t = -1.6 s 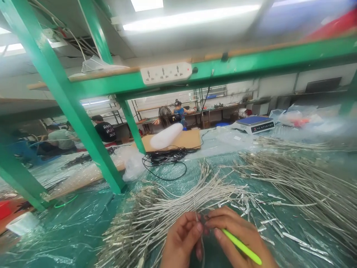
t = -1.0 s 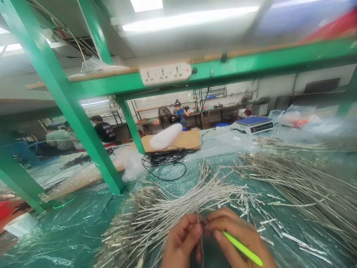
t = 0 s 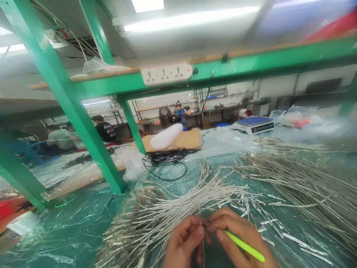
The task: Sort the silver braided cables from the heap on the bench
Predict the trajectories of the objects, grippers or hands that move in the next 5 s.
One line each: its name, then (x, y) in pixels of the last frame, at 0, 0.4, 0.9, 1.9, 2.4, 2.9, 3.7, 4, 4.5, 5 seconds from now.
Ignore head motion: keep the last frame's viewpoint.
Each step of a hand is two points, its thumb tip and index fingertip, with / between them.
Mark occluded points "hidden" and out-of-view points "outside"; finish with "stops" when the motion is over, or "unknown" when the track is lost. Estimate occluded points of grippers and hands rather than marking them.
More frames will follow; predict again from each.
neon green craft knife: (239, 242) (239, 246) (239, 252) (244, 238) (247, 232) (235, 249) (237, 244) (238, 245) (238, 244) (240, 243)
left hand: (205, 225)/(209, 231) (207, 228)/(208, 234) (210, 229)/(209, 236) (206, 225)/(206, 228) (210, 229)/(209, 231) (202, 222)/(203, 224) (205, 225)/(206, 226) (205, 227)/(206, 230) (204, 226)/(206, 228) (203, 225)/(205, 226)
right hand: (219, 234)/(212, 244) (218, 238)/(211, 245) (217, 240)/(207, 247) (222, 228)/(213, 224) (227, 220)/(218, 210) (216, 238)/(204, 239) (218, 238)/(209, 248) (219, 238)/(208, 247) (218, 237)/(210, 249) (221, 237)/(215, 248)

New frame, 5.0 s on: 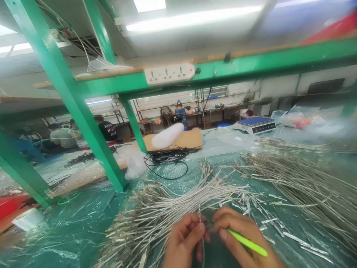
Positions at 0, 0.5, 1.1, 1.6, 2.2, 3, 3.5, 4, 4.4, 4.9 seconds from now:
neon green craft knife: (242, 239) (240, 246) (240, 238) (242, 236) (240, 236) (240, 242) (225, 262) (238, 244) (251, 228) (237, 246)
left hand: (205, 222)/(206, 224) (206, 223)/(207, 226) (206, 223)/(209, 229) (208, 224)/(209, 233) (209, 224)/(210, 237) (206, 224)/(208, 230) (206, 226)/(206, 230) (209, 223)/(210, 230) (208, 222)/(208, 226) (211, 226)/(209, 233)
right hand: (223, 233)/(217, 244) (219, 237)/(210, 244) (220, 231)/(210, 237) (222, 227)/(212, 231) (220, 226)/(210, 221) (220, 232)/(212, 238) (210, 250)/(199, 246) (221, 230)/(207, 221) (234, 212)/(224, 202) (221, 231)/(210, 226)

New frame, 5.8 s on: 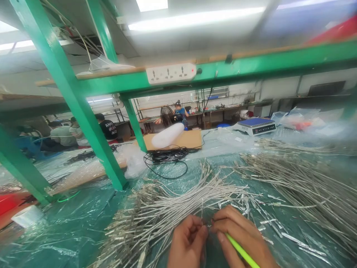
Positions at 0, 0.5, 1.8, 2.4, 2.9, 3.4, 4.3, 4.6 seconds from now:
neon green craft knife: (238, 247) (240, 247) (239, 249) (245, 236) (240, 245) (240, 245) (240, 243) (242, 243)
silver braided cable: (203, 232) (204, 233) (202, 233) (200, 229) (197, 228) (198, 229) (201, 231) (200, 231)
left hand: (210, 225)/(206, 232) (210, 226)/(208, 231) (207, 221)/(208, 224) (206, 218)/(208, 216) (201, 218)/(198, 220) (203, 218)/(204, 221) (204, 220)/(207, 226) (203, 220)/(206, 222)
right hand: (223, 234)/(214, 240) (223, 231)/(215, 236) (224, 235)/(214, 236) (229, 221)/(219, 213) (222, 230)/(211, 229) (220, 233)/(209, 238) (219, 233)/(211, 243) (220, 233)/(213, 242)

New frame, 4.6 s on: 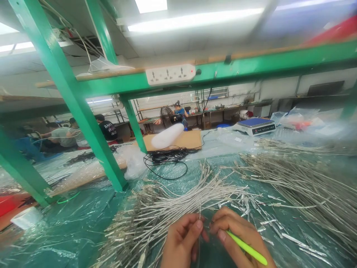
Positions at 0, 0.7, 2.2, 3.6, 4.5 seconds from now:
neon green craft knife: (242, 243) (241, 241) (240, 247) (242, 246) (236, 250)
left hand: (203, 221)/(206, 223) (204, 222)/(206, 231) (206, 222)/(207, 233) stops
right hand: (220, 234)/(213, 243) (221, 232)/(214, 245) (218, 237)/(210, 245) (222, 235)/(214, 239) (220, 234)/(209, 227)

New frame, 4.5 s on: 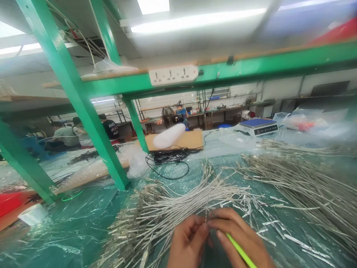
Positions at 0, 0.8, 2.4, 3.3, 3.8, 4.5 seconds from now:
neon green craft knife: (238, 249) (234, 224) (247, 205) (251, 205) (246, 228) (246, 227)
silver braided cable: (205, 232) (208, 230) (213, 236) (206, 236) (203, 232) (203, 231)
left hand: (210, 223)/(211, 232) (214, 226)/(215, 233) (215, 234)/(221, 242) (207, 227)/(214, 234) (202, 218)/(210, 224) (202, 219)/(211, 225)
right hand: (222, 233)/(211, 225) (214, 224)/(213, 220) (227, 196)/(227, 209) (229, 196)/(229, 207) (226, 221)/(219, 231) (227, 219)/(221, 230)

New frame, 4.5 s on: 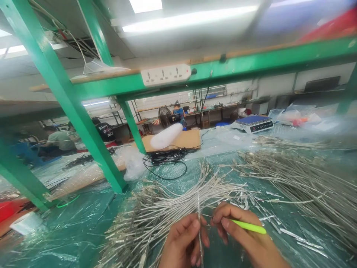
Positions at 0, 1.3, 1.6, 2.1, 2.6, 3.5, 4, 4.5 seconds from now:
neon green craft knife: (242, 225) (242, 226) (244, 228) (240, 224) (239, 226) (235, 222) (238, 238) (249, 240)
silver braided cable: (200, 231) (204, 233) (205, 234) (198, 229) (201, 230) (202, 230) (204, 229) (193, 223)
left hand: (199, 219)/(208, 224) (204, 222)/(210, 240) (207, 222)/(211, 235) (197, 216)/(205, 221) (201, 221)/(209, 233) (207, 227)/(202, 229) (207, 224)/(206, 227) (201, 218)/(195, 220)
right hand: (223, 218)/(217, 229) (222, 221)/(216, 232) (226, 222)/(216, 229) (221, 219)/(214, 228) (220, 222)/(215, 234) (211, 230)/(209, 218) (213, 222)/(217, 235) (221, 224)/(223, 233)

